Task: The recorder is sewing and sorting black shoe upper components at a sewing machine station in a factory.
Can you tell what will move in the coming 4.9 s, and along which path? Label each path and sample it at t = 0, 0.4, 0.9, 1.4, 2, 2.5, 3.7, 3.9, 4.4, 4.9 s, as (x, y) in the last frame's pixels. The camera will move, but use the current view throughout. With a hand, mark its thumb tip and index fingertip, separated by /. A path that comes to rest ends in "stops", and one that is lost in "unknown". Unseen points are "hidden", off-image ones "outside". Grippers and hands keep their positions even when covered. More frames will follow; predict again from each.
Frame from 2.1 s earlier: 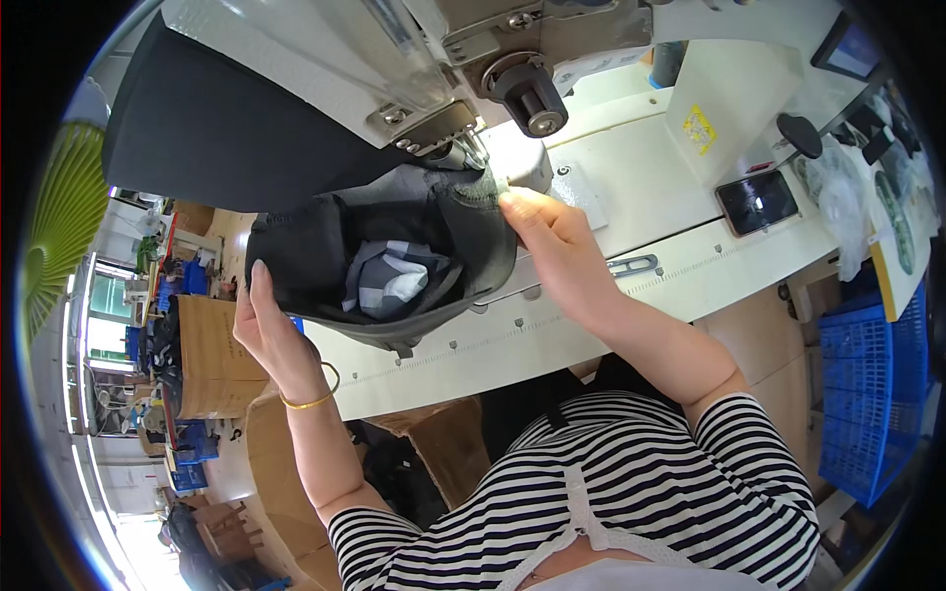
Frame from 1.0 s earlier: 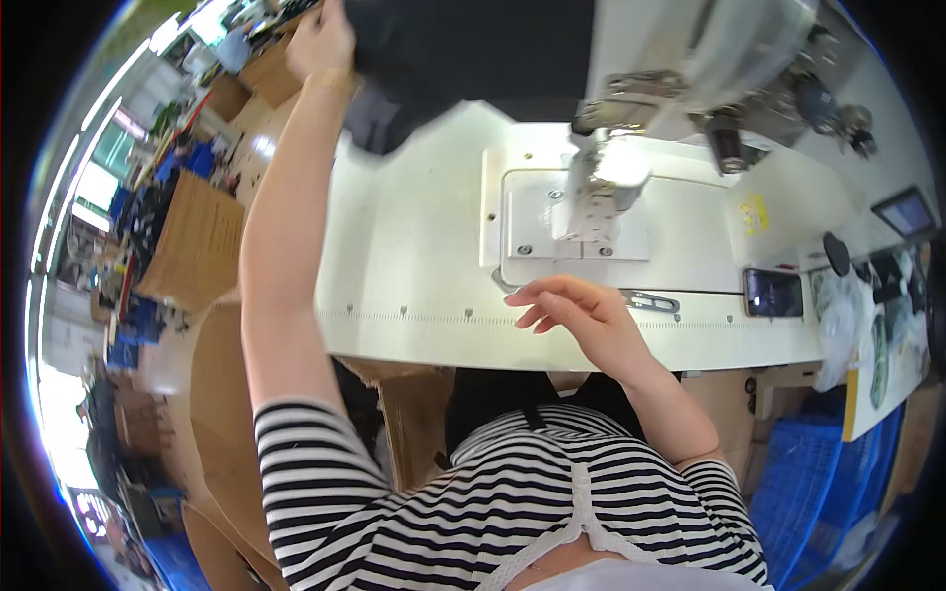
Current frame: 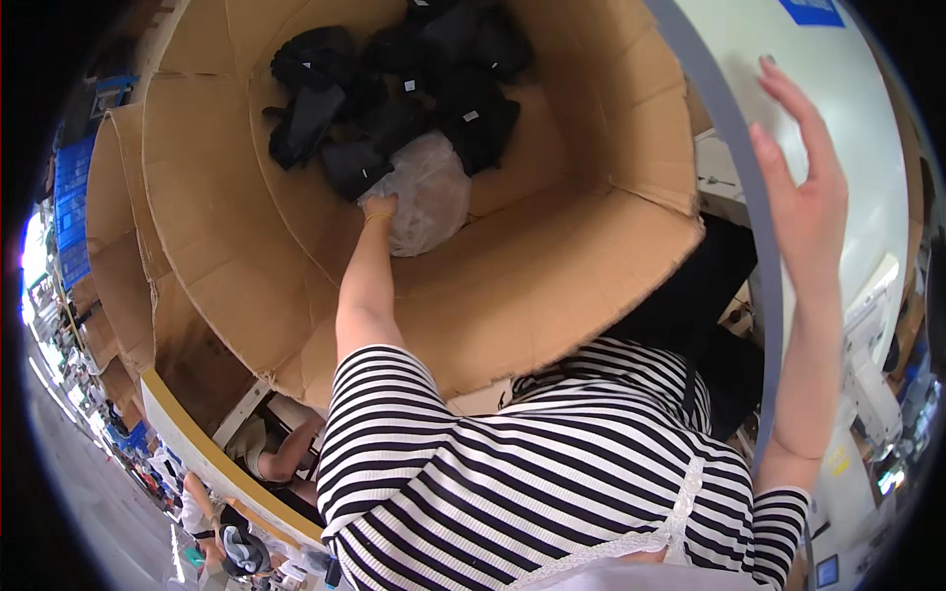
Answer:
black shoe upper with gray lining: (477, 121) (477, 121) (477, 121) (477, 121) (499, 123) (529, 184) (575, 77) hidden (872, 370) (864, 385)
black shoe upper with gray lining: (396, 124) (396, 124) (409, 117) (446, 188) (446, 188) (446, 188) (434, 286) (273, 188) (900, 257) (889, 113)
left hand: (395, 192)/(376, 199) (382, 137)/(360, 142) (389, 125)/(369, 107) (462, 134)/(461, 115) (468, 111)/(472, 75) (501, 156)/(515, 147) (333, 125)/(401, 44) unknown
right hand: (761, 127)/(770, 80) (694, 50)/outside (704, 63)/(706, 2) (711, 69)/(708, 8) (712, 67)/(713, 8) (700, 68)/outside (579, 174)/(575, 113) unknown

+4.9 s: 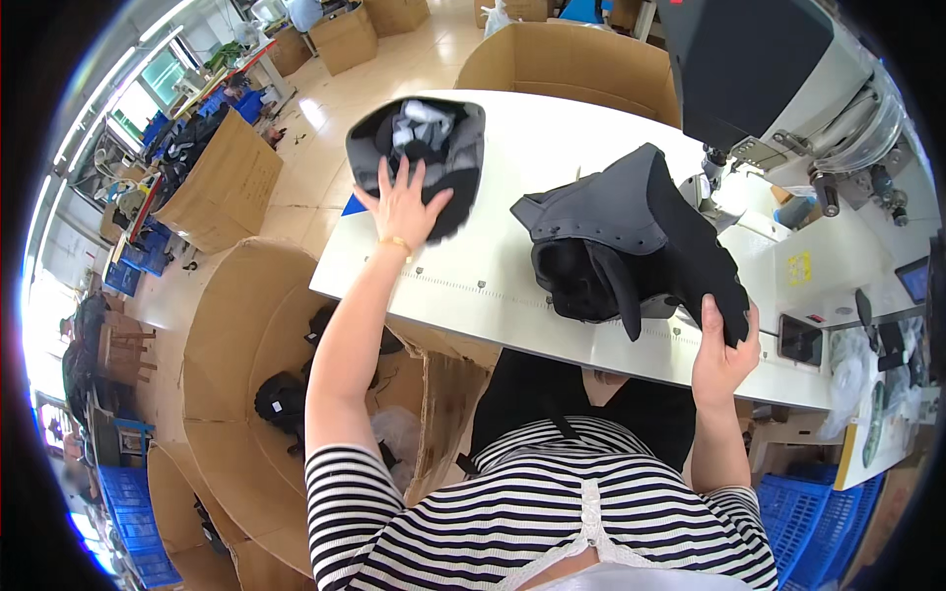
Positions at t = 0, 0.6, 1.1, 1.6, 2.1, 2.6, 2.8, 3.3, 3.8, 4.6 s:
black shoe upper with gray lining: (628, 244) (580, 205) (550, 244) (580, 237) (587, 219) (602, 210) (610, 198) stops
black shoe upper with gray lining: (418, 160) (439, 111) stops
left hand: (446, 193)/(421, 162) (505, 274)/(547, 294) (532, 299)/(532, 281) (558, 312)/(567, 275) (562, 280)/(566, 252) (570, 257)/(580, 222) (587, 223)/(595, 198) (598, 219)/(606, 193) (583, 220)/(587, 185) (590, 226)/(591, 189)
right hand: (713, 300)/(724, 284) (662, 291)/(673, 248) (558, 388)/(556, 317) (666, 297)/(643, 294) (666, 276)/(655, 292) (685, 262)/(658, 278) (700, 231)/(672, 246) (703, 224)/(680, 246) (689, 227)/(667, 247) (699, 227)/(678, 254)

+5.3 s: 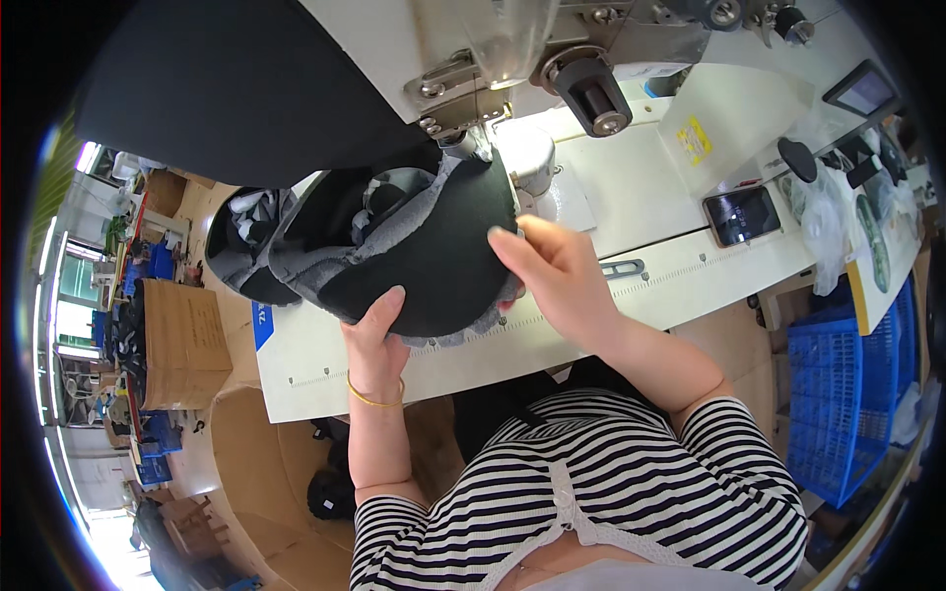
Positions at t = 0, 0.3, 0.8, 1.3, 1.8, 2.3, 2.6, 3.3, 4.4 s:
black shoe upper with gray lining: (399, 244) (402, 242) (392, 231) (379, 224) (377, 224) (378, 244) (380, 253) (380, 261) (369, 267)
left hand: (394, 293)/(377, 244) (398, 304)/(383, 252) (396, 278)/(378, 224) (412, 253)/(382, 212) (424, 230)/(398, 201) (441, 214)/(453, 200) (482, 216)/(485, 196) (271, 200)/(286, 178) (196, 243)/(220, 227)
right hand: (497, 233)/(505, 268) (503, 271)/(492, 292) (495, 232)/(485, 260) (503, 193)/(489, 221) (503, 189)/(493, 215) (503, 193)/(493, 214) (514, 187)/(499, 203) (476, 244)/(447, 243) (489, 228)/(470, 224)

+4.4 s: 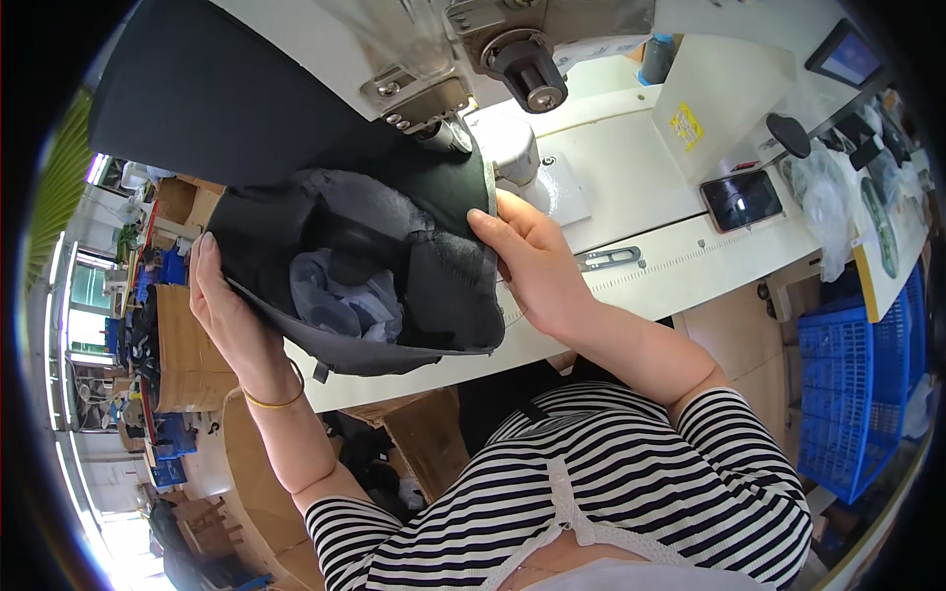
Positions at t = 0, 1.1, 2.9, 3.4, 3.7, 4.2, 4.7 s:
black shoe upper with gray lining: hidden hidden (278, 238) (351, 277) (381, 273) (375, 238) (380, 232)
left hand: (203, 241)/(225, 226) (204, 248)/(221, 230) (265, 262)/(270, 272) (339, 320)/(338, 301) (406, 353)/(400, 317) (388, 294)/(378, 248) (376, 281)/(371, 238)
right hand: (476, 218)/(459, 216) (499, 188)/(466, 191) (453, 316)/(443, 328) (427, 271)/(422, 256) (468, 276)/(462, 272) (486, 215)/(471, 232) (477, 216)/(462, 236)

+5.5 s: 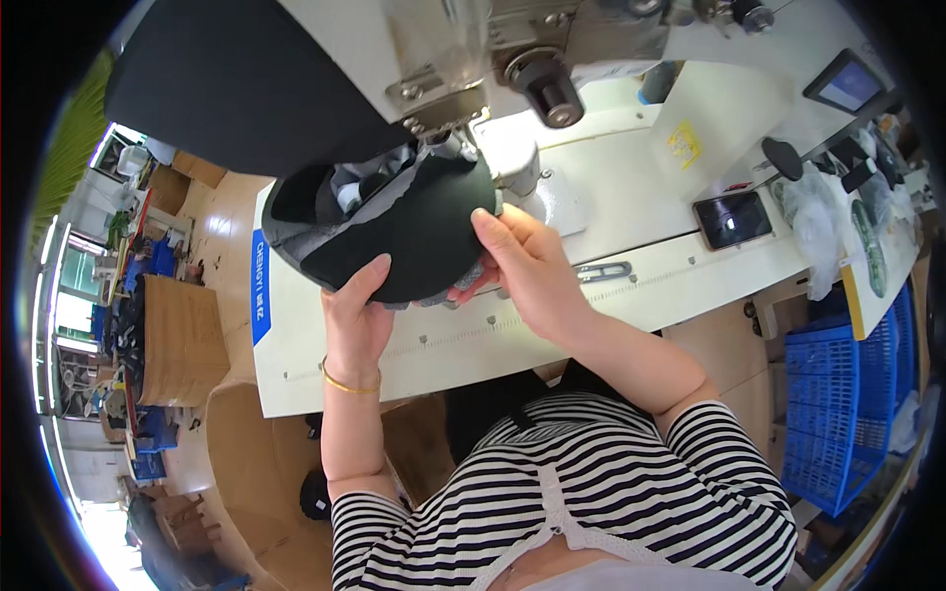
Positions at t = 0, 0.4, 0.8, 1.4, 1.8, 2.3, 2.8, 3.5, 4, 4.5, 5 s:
black shoe upper with gray lining: (384, 225) (378, 210) (370, 207) (368, 233) (374, 250) (378, 254) (378, 261) (375, 253) (379, 243) (380, 246) (386, 233)
left hand: (381, 263)/(373, 216) (384, 239)/(373, 197) (402, 229)/(388, 196) (438, 215)/(454, 200) (510, 323)/(513, 281) (302, 190)/(328, 183) (273, 215)/(295, 201) (257, 245)/(275, 224) (251, 254)/(270, 232) (255, 243)/(273, 221) (264, 209)/(287, 195)
right hand: (481, 216)/(455, 234) (474, 199)/(451, 221) (479, 190)/(457, 216) (483, 193)/(469, 219) (499, 194)/(480, 218) (459, 252)/(437, 251) (475, 225)/(473, 251) (486, 217)/(473, 232) (495, 205)/(475, 214) (493, 214)/(478, 215) (496, 228)/(477, 206)

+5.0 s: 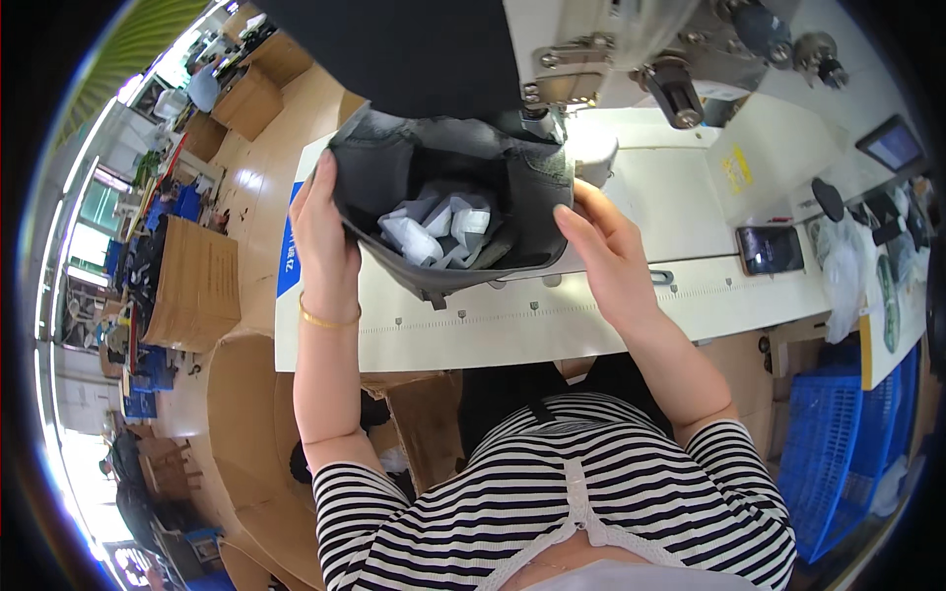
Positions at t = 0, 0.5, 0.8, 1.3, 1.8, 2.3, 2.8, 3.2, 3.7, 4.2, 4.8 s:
black shoe upper with gray lining: (451, 199) (417, 78) hidden hidden hidden hidden hidden hidden hidden hidden hidden
black shoe upper with gray lining: hidden hidden (407, 489) (407, 489) (407, 489) (406, 486) (413, 481) (429, 463) (415, 458) (241, 428) (480, 240)
left hand: (324, 155)/(348, 146) (394, 98)/(398, 95) (470, 451)/(472, 438) (472, 468)/(458, 459) (365, 487)/(374, 488) (398, 496)/(405, 501) (436, 461)/(433, 463) (455, 415)/(451, 415) (443, 443)/(439, 443) (280, 452)/(259, 458) (362, 355)/(343, 339)
right hand: (566, 213)/(547, 189) (550, 307)/(528, 301) (481, 397)/(466, 397) (445, 425)/(437, 418) (339, 395)/(325, 385) (329, 365)/(298, 346) (335, 383)/(304, 343) (329, 385)/(302, 346) (331, 385)/(303, 348) (318, 378)/(307, 345) (547, 271)/(531, 256)

